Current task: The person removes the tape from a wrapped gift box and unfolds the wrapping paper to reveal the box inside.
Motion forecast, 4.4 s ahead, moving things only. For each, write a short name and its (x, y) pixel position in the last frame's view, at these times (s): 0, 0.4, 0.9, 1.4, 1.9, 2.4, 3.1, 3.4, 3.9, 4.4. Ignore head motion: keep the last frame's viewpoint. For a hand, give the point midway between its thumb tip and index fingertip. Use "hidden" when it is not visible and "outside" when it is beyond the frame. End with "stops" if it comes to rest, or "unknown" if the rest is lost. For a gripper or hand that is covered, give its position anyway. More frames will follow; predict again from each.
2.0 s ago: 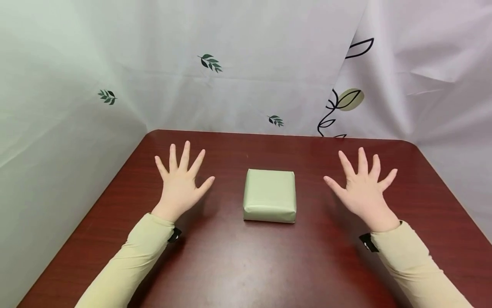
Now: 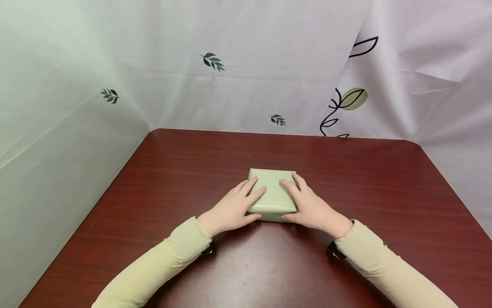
gift box wrapped in pale green paper: (272, 194) (274, 195) (277, 191) (280, 187) (276, 176) (274, 179) (273, 176) (269, 175) (268, 179) (265, 181)
left hand: (260, 203) (259, 206) (261, 208) (255, 201) (249, 182) (246, 174) (241, 165) (242, 169) (242, 171) (240, 173)
right hand: (279, 201) (280, 204) (285, 199) (294, 190) (304, 179) (301, 177) (296, 164) (294, 165) (290, 172) (287, 172)

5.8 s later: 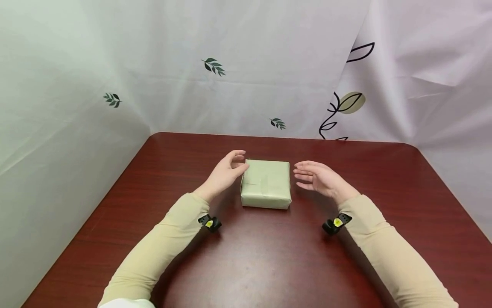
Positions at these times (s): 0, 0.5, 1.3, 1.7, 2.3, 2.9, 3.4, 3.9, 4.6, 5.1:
left hand: (244, 159) (266, 175) (267, 193) (268, 195) (270, 196) (270, 196) (270, 196) (271, 196) (271, 196) (282, 196)
right hand: (296, 166) (290, 165) (283, 183) (283, 183) (284, 184) (283, 185) (286, 182) (284, 184) (287, 182) (289, 182)

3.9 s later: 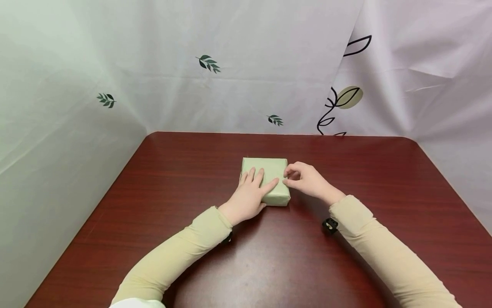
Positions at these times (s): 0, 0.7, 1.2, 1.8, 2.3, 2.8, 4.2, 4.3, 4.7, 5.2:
left hand: (269, 194) (269, 194) (281, 193) (287, 191) (285, 191) (285, 192) (268, 184) (260, 182) (245, 174) (240, 175)
right hand: (282, 181) (285, 179) (288, 179) (295, 178) (306, 188) (316, 190) (286, 175) (285, 177) (282, 179) (277, 180)

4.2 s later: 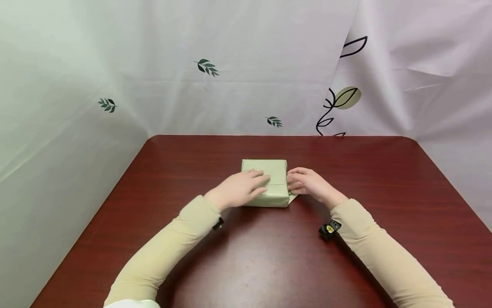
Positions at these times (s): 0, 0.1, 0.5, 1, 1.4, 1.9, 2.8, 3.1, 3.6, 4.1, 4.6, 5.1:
gift box wrapped in pale green paper: (264, 183) (264, 183) (263, 183) (260, 183) (269, 186) (277, 189) (287, 187) stops
left hand: (267, 185) (259, 183) (244, 176) (240, 177) (248, 186) (263, 197) (286, 197) (285, 182) (290, 180) stops
right hand: (285, 177) (284, 178) (281, 180) (276, 181) (282, 177) (284, 172) (288, 162) (287, 161) (288, 160) (300, 152) (292, 183) (287, 184)

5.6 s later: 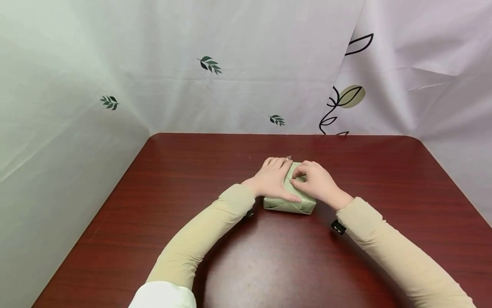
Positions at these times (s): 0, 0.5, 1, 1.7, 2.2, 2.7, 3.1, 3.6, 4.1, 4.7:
right hand: (291, 181) (293, 182) (302, 177) (314, 175) (318, 177) (319, 180) (321, 179) (322, 181) (309, 190) (311, 190)

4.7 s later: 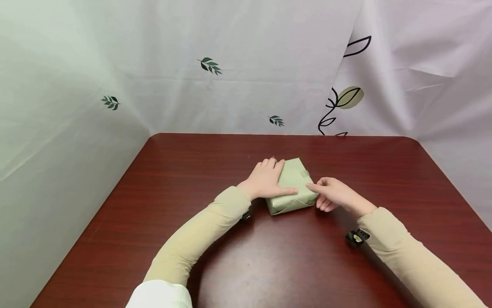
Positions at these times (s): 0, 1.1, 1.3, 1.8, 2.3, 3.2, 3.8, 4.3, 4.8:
left hand: (288, 176) (277, 174) (279, 174) (298, 181) stops
right hand: (310, 190) (309, 173) (305, 172) (303, 171) (305, 171) (303, 176) (304, 175) (305, 175) (307, 171)

